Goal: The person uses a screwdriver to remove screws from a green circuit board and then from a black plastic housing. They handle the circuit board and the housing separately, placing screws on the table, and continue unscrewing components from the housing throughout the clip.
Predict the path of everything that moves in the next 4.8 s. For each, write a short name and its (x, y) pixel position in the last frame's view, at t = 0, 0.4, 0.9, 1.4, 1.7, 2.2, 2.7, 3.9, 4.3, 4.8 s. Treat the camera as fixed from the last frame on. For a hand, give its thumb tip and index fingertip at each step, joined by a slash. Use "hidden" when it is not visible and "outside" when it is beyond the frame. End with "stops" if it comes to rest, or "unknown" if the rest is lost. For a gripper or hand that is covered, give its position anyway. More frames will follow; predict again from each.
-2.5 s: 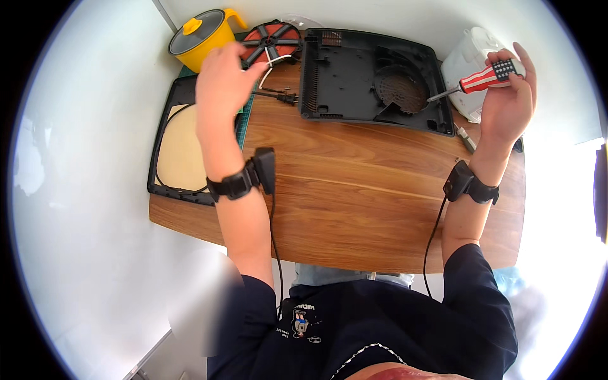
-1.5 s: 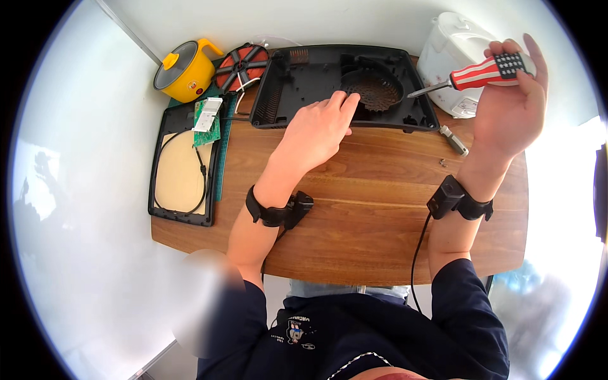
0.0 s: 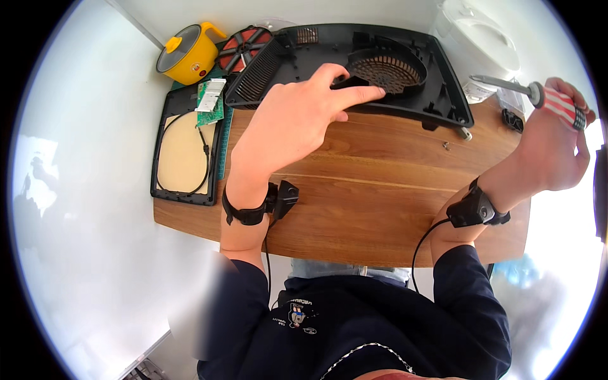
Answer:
flag-patterned screwdriver: (541, 96) (560, 113) (566, 120) (568, 126) (565, 123) (544, 104) (493, 77) (440, 52) (439, 52) (432, 53)
black plastic housing: (350, 70) (345, 95) (343, 140) (344, 135) (352, 130) stops
left hand: (330, 105)/(373, 94) (323, 137)/(376, 120) (316, 192)/(366, 171) (337, 188)/(378, 166) (344, 180)/(384, 162) (339, 189)/(359, 166) (349, 188)/(357, 165) (346, 190)/(354, 166) stops

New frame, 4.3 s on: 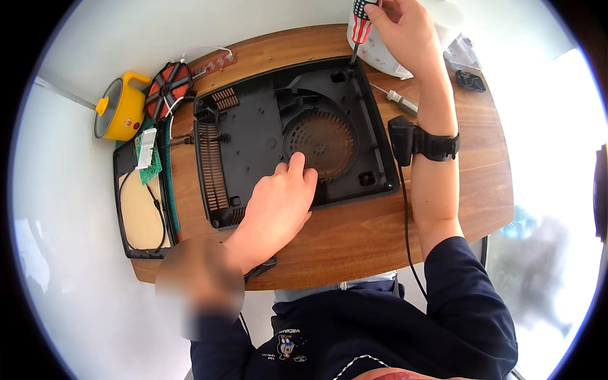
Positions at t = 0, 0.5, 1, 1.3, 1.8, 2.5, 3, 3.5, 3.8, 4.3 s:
flag-patterned screwdriver: (360, 29) (353, 33) (354, 41) (356, 37) (354, 45) (360, 49) (355, 54) (352, 60) stops
right hand: (369, 7)/outside (359, 6)/outside outside outside (363, 8)/outside (366, 7)/outside (361, 7)/outside (359, 1)/outside (363, 0)/outside outside

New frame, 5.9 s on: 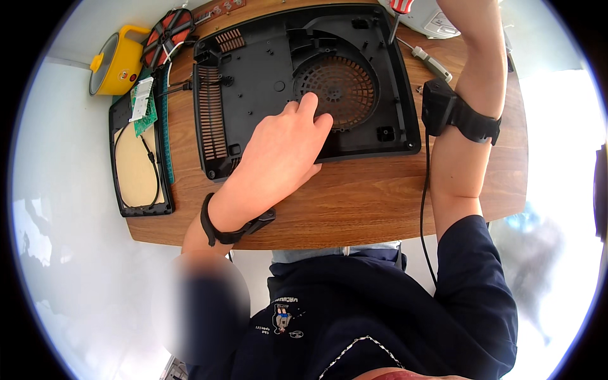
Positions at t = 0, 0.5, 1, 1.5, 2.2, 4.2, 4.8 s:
flag-patterned screwdriver: (400, 10) (389, 11) (392, 11) (391, 12) (389, 13) (385, 23) (372, 26)

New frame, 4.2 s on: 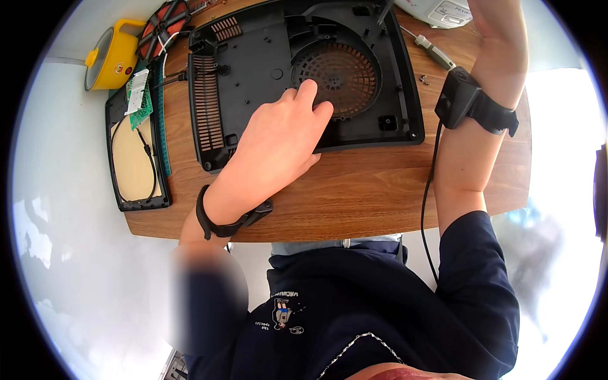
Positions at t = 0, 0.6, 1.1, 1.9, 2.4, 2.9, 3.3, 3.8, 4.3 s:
flag-patterned screwdriver: (386, 9) (372, 12) (372, 13) (374, 11) (375, 11) (373, 11) (373, 9) (378, 6) (377, 3)

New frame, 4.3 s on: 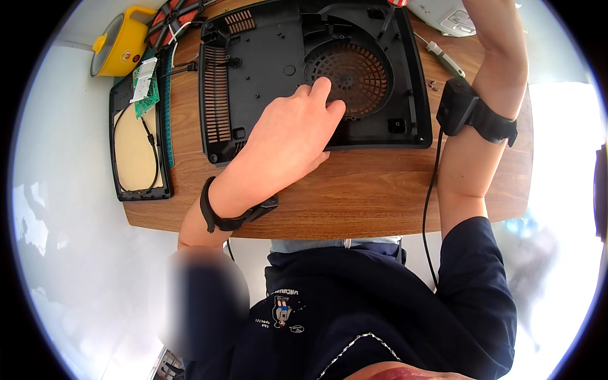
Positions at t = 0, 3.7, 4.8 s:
flag-patterned screwdriver: (393, 8) (493, 5) outside
small metal screw: hidden (455, 2) outside
left hand: (314, 147)/(322, 116) outside outside

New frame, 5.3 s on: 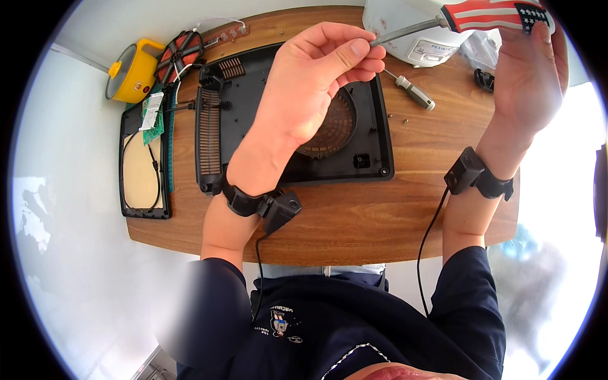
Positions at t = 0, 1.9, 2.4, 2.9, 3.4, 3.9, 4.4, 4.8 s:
flag-patterned screwdriver: (465, 18) hidden (439, 15) (377, 26) (362, 40) (357, 54) (354, 58) (353, 51)
small metal screw: (371, 44) (342, 20) (347, 43) hidden hidden hidden hidden hidden
left hand: (358, 43)/(368, 36) (335, 27)/(327, 12) (348, 46)/(349, 22) (351, 57)/(352, 48) (352, 64)/(350, 59) (354, 66)/(350, 59) (341, 55)/(341, 48) (354, 175)/(360, 144)

